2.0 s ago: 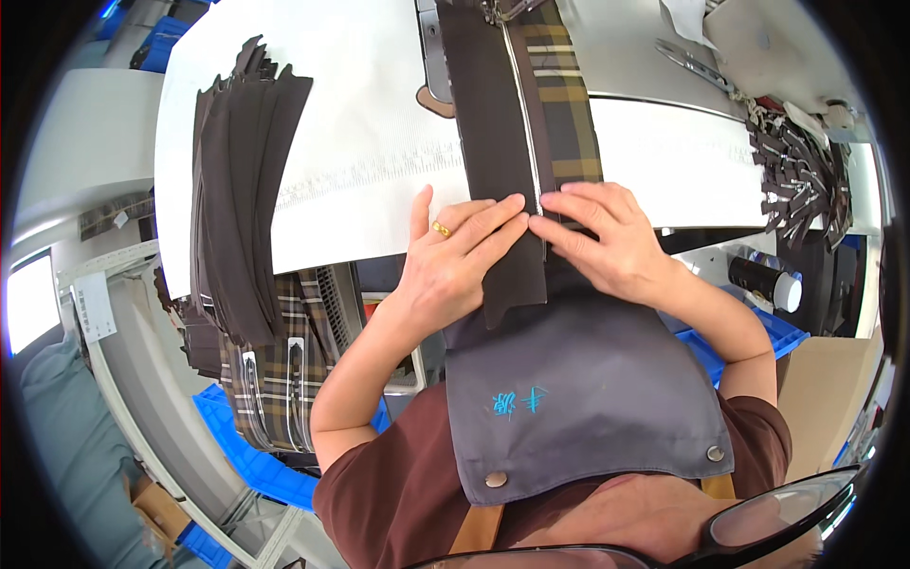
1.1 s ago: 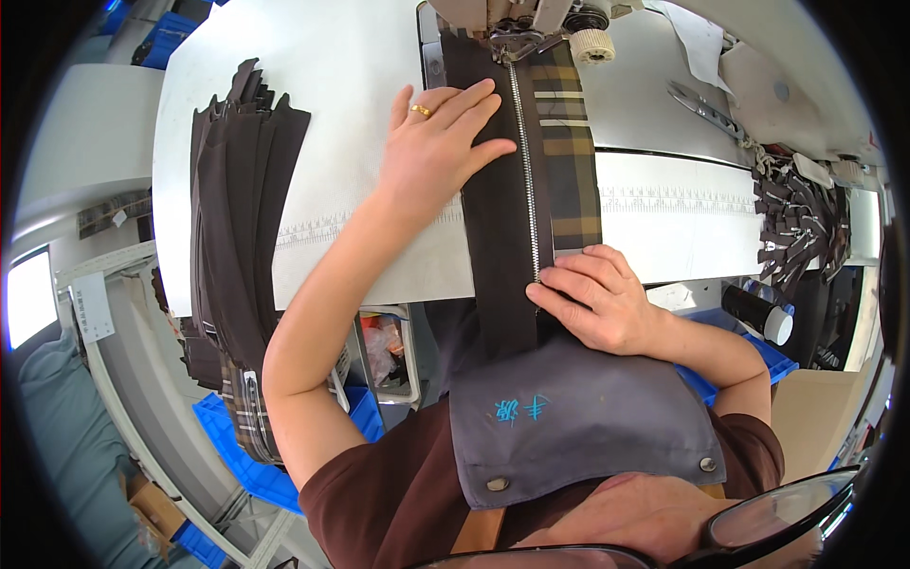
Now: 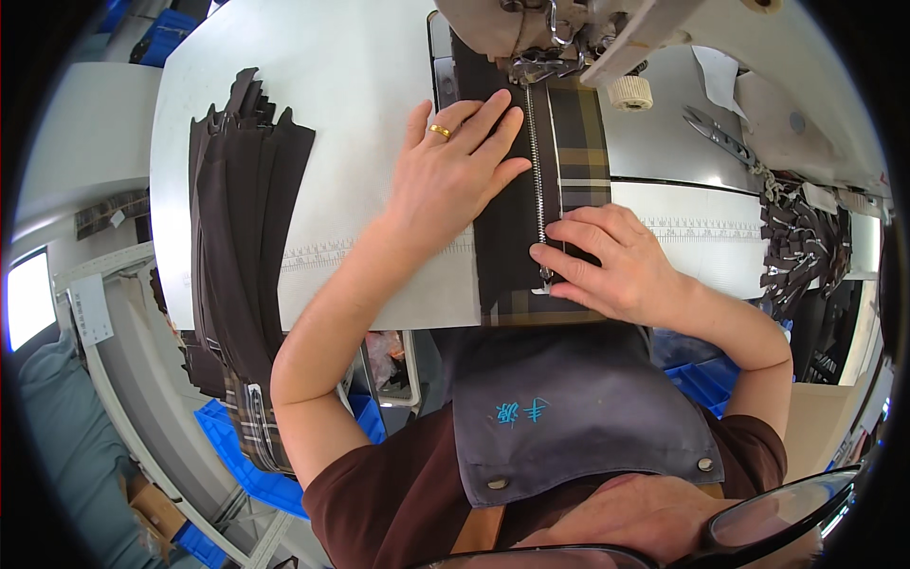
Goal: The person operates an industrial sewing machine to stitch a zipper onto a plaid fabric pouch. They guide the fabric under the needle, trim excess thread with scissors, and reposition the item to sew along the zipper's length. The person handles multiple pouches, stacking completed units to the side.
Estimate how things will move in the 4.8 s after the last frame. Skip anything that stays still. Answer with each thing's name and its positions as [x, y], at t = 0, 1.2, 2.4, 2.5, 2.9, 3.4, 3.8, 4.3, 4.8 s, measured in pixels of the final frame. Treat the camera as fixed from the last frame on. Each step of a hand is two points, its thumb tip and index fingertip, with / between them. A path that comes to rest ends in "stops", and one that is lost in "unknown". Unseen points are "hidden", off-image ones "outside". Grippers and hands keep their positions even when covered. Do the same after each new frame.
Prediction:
plaid fabric panel with zipper: [547, 168] [533, 169] [532, 155] [532, 156] [530, 155] [528, 160] [527, 159] [528, 153] [514, 129]
left hand: [514, 167]/[516, 109] [504, 148]/[521, 125] [498, 118]/[519, 98] [498, 116]/[518, 98] [498, 115]/[509, 92] [500, 106]/[508, 91] [504, 111]/[504, 86] [504, 92]/[502, 82] [497, 90]/[501, 80]
right hand: [561, 288]/[544, 251] [567, 162]/[540, 138] [555, 111]/[545, 93] [551, 115]/[543, 96] [547, 117]/[541, 93] [532, 118]/[533, 102] [531, 113]/[533, 102] [564, 136]/[560, 118] [525, 183]/[510, 158]

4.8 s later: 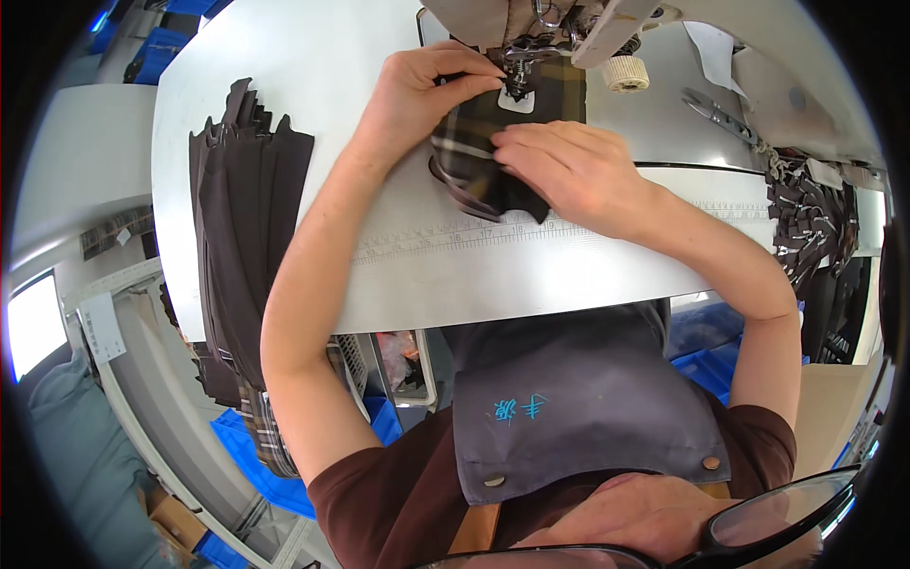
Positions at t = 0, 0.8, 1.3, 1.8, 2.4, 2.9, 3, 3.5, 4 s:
plaid fabric panel with zipper: [512, 121] [522, 125] [531, 146] [529, 146] [529, 148] [530, 148] [531, 148] [523, 135] [525, 130]
left hand: [492, 83]/[495, 73] [496, 87]/[494, 81] [490, 106]/[509, 92] [476, 114]/[506, 94] [482, 115]/[506, 95] [479, 115]/[510, 95] [479, 115]/[510, 94] [472, 97]/[503, 80] [469, 93]/[500, 77]
right hand: [527, 175]/[510, 150] [551, 180]/[539, 163] [558, 112]/[534, 95] [567, 117]/[531, 95] [532, 89]/[529, 75] [561, 114]/[529, 95] [566, 117]/[530, 96] [563, 105]/[525, 84] [560, 94]/[525, 76]

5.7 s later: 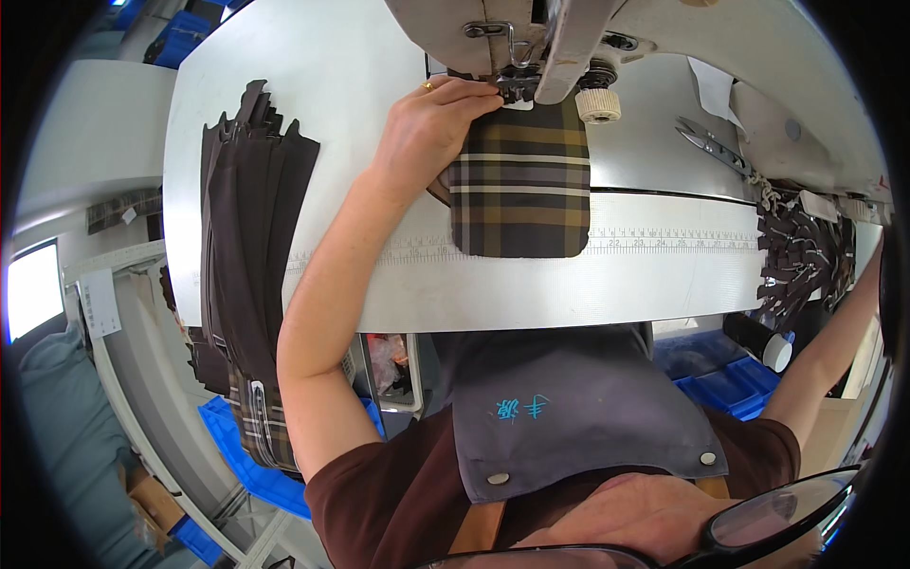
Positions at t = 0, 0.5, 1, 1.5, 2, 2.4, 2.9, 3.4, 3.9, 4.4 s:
plaid fabric panel with zipper: [520, 148] [521, 146] [521, 149] [503, 146] [417, 61] [388, 192] [487, 210] [533, 226] [532, 208] [529, 198]
left hand: [467, 107]/[496, 96] [465, 107]/[496, 97] [468, 110]/[494, 101] [456, 23]/[458, 10] outside [358, 295]/[391, 277] [470, 332]/[504, 267] [467, 202]/[486, 181] [479, 151]/[520, 126] [484, 98]/[485, 84]

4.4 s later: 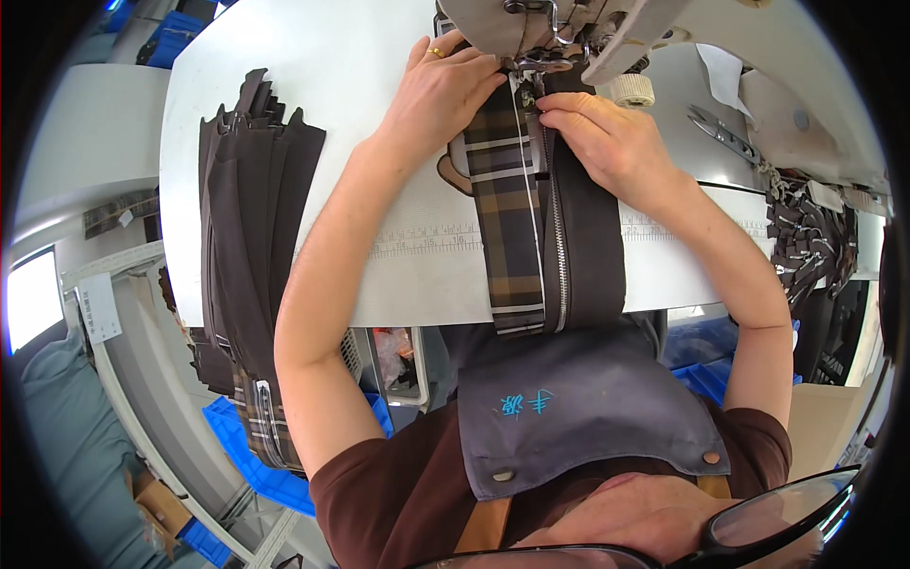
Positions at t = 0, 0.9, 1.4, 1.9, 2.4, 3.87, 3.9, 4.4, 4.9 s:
plaid fabric panel with zipper: [543, 185] [548, 189] [552, 188] [555, 192] [550, 195] [546, 200] [547, 200] [554, 193] [556, 200]
dark brown fabric strip: hidden hidden hidden hidden hidden [421, 276] [421, 274] [486, 232] [491, 220]
left hand: [495, 84]/[495, 70] [513, 136]/[522, 107] [532, 241]/[534, 200] [523, 205]/[536, 183] [509, 127]/[513, 111] [399, 336]/[434, 288] [390, 331]/[433, 288] [457, 207]/[495, 166] [486, 139]/[517, 104]
right hand: [567, 133]/[552, 115] [566, 143]/[549, 123] [559, 149]/[548, 125] [548, 156]/[538, 123] [547, 156]/[537, 120] [551, 146]/[537, 119] [552, 146]/[538, 119] [550, 152]/[543, 123] [548, 159]/[548, 128]

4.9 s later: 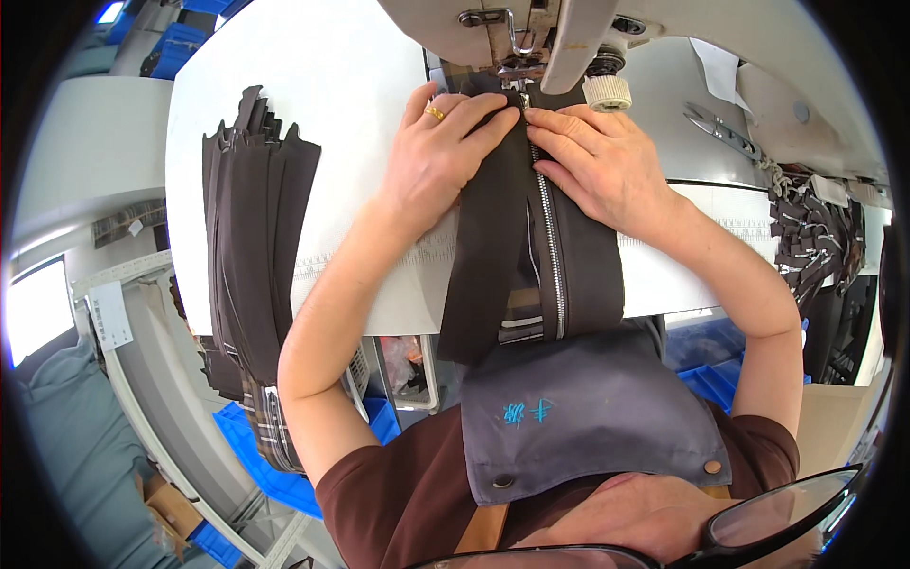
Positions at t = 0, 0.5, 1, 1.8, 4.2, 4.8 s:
dark brown fabric strip: [486, 228] [487, 223] [489, 219] [489, 226] [480, 225] [348, 206]
left hand: [478, 147]/[508, 110] [475, 140]/[504, 106] [483, 157]/[518, 115] [507, 168]/[521, 118] [477, 143]/[505, 106] [285, 122]/[304, 90]
right hand: [542, 164]/[540, 133] [542, 166]/[539, 134] [552, 162]/[541, 133] [549, 143]/[553, 100] unknown

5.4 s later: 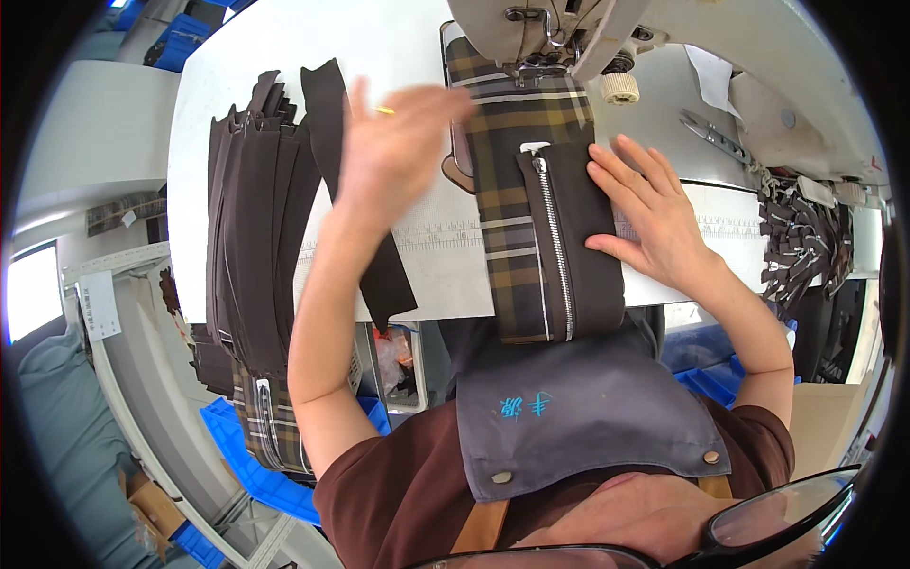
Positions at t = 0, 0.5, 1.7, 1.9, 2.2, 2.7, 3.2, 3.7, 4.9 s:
plaid fabric panel with zipper: [547, 202] [615, 201] [664, 196] stops
metal thread scissors: [715, 139] [715, 139] [715, 139] [715, 139] [715, 139] [715, 139] [715, 139] [718, 136] [738, 194]
thin dark sewing thread: hidden hidden [556, 78] [560, 74] [552, 117] [530, 134] [565, 201] [546, 255] [505, 115]
left hand: [439, 127]/[462, 101] [573, 229]/[583, 173] [536, 82]/[540, 73] [543, 76]/[547, 77] [546, 123]/[547, 123] [517, 151]/[526, 140] [597, 292]/[619, 292] [581, 366]/[593, 359] [479, 119]/[473, 105]
right hand: [596, 237]/[600, 167] [616, 180]/[616, 127] [575, 73]/[560, 62] [579, 74]/[564, 70] [571, 104]/[557, 107] [562, 139]/[552, 136] [678, 377]/[673, 379] [726, 152]/[726, 141] [740, 188]/[753, 168]

